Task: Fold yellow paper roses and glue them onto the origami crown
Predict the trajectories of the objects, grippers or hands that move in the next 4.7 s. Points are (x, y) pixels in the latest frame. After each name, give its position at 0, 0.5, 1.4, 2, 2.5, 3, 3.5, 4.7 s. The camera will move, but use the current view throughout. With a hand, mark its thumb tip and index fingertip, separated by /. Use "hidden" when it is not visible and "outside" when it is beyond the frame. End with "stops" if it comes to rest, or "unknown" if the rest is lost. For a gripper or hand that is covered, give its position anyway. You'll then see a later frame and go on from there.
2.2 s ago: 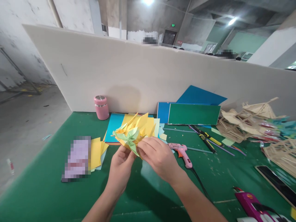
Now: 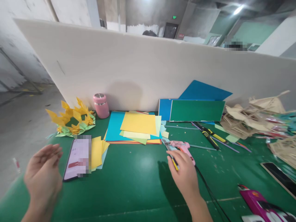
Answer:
light pink glue gun: (184, 147) (184, 147) (188, 141) stops
left hand: (62, 151)/(53, 148) (138, 178)/(138, 176) (142, 181)/(142, 181) (143, 183)/(142, 182) (138, 181)/(142, 183) (141, 160)/(147, 155) (142, 150)/(146, 144) (126, 129)/(128, 128)
right hand: (170, 157)/(167, 153) (187, 158)/(188, 151) (190, 150)/(190, 152) (189, 151)/(191, 155) (163, 146)/(158, 142) (159, 141)/(157, 137) (159, 138)/(158, 136) (156, 138)/(156, 133)

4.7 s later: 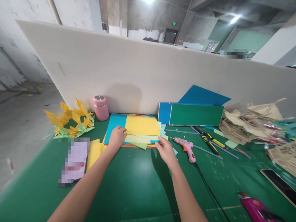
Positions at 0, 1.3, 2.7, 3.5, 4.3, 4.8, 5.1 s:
bunch of small colored paper squares: (142, 131) (143, 132) (142, 135) (138, 131) (140, 128) (139, 128) (138, 126)
yellow paper square: (142, 126) (144, 128) (142, 132) (137, 127) (129, 121) (131, 122) (134, 121)
left hand: (126, 133)/(127, 131) (137, 144)/(135, 137) (138, 137)/(130, 125) (140, 144)/(134, 133) (133, 131)/(131, 130) (134, 135)/(135, 135) (134, 134)/(137, 134)
right hand: (157, 142)/(156, 137) (150, 144)/(151, 136) (152, 144)/(154, 134) (146, 132)/(150, 120) (155, 138)/(150, 133) (147, 140)/(143, 138) (146, 131)/(144, 127)

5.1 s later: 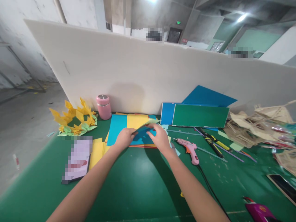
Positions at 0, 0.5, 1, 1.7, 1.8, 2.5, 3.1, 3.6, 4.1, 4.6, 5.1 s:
bunch of small colored paper squares: (141, 126) (139, 125) (135, 119) (140, 121) (140, 122) (142, 123) (138, 125) stops
yellow paper square: (136, 121) (140, 122) hidden hidden hidden (142, 103) (137, 124) stops
left hand: (137, 134)/(139, 134) (130, 126)/(133, 127) unknown
right hand: (148, 131)/(147, 126) (149, 129)/(146, 125) (144, 115)/(148, 118) (147, 122)/(150, 113) (145, 127)/(147, 119) (149, 123)/(150, 116) (142, 131)/(138, 132) (161, 141)/(155, 135) (161, 140)/(153, 140) (160, 138)/(158, 132) (161, 139)/(157, 138)

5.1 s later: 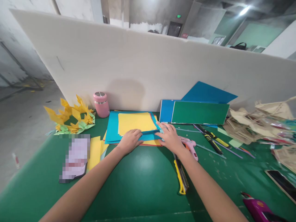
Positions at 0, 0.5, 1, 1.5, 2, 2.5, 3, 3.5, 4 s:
large yellow paper sheets: (151, 142) (151, 142) (151, 142) (148, 133) (148, 138) (150, 139) (151, 140) (151, 140) (151, 136)
left hand: (143, 140)/(142, 137) (138, 131)/(140, 130) (135, 131)/(140, 131) (139, 140)/(141, 132) (142, 139)/(144, 141) (142, 139)/(144, 138) (143, 140)/(146, 139) (146, 144)/(146, 136) (146, 140)/(146, 135)
right hand: (160, 137)/(156, 136) (158, 129)/(156, 128) (156, 144)/(154, 144) (158, 135)/(154, 138) (156, 134)/(155, 138) (158, 139)/(156, 136) (161, 143)/(158, 139) (166, 140)/(156, 134) (161, 141)/(156, 137)

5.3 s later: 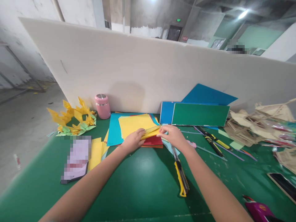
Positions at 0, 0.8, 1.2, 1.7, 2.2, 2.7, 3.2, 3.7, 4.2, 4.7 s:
yellow paper square: (136, 124) (136, 124) (136, 124) (136, 124) (136, 124) (138, 125) (135, 138) (143, 204) stops
large yellow paper sheets: (151, 133) (151, 131) (151, 132) (155, 124) (173, 116) (196, 110) (190, 112) (177, 108) (150, 101) (153, 110)
large blue paper sheets: (114, 129) (114, 130) (115, 130) (114, 130) (114, 129) (149, 135) stops
left hand: (143, 139)/(147, 134) (145, 137)/(147, 135) (145, 137)/(148, 136) (146, 135)/(146, 130) (142, 137)/(147, 133) (132, 137)/(126, 125) (136, 150)/(136, 155) (135, 165)/(135, 166) (125, 129)/(125, 128) (121, 109)/(124, 111)
right hand: (158, 134)/(161, 137) (159, 130)/(158, 133) (160, 131)/(157, 132) (168, 121)/(167, 122) (199, 105)/(202, 102) (228, 103)/(239, 101) (227, 101)/(235, 102) (198, 94)/(203, 94) (178, 97)/(179, 96) (173, 105)/(174, 106)

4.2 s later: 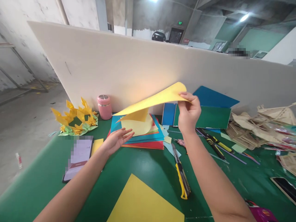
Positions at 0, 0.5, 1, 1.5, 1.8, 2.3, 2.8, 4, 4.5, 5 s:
bunch of small colored paper squares: (138, 127) (138, 127) (138, 127) hidden hidden hidden (151, 121) (149, 115) (150, 117) (154, 126)
large yellow paper sheets: (153, 102) (155, 111) (139, 112) (135, 123) (136, 123) (135, 123) (134, 122) (132, 120) (131, 121) (132, 126)
yellow paper square: hidden hidden hidden hidden hidden hidden (147, 130) (144, 129) (147, 129) (140, 157)
left hand: (127, 130)/(127, 128) (124, 110)/(127, 111) (120, 125)/(118, 114) (142, 135)/(144, 127) (138, 135)/(147, 133) unknown
right hand: (181, 99)/(182, 98) (175, 107)/(176, 108) (165, 129)/(162, 128) (157, 125)/(157, 125) (161, 127)/(163, 121) (159, 125)/(163, 118) (155, 133)/(151, 130) (153, 138)/(150, 132) (154, 134)/(151, 136) (153, 180)/(150, 184)

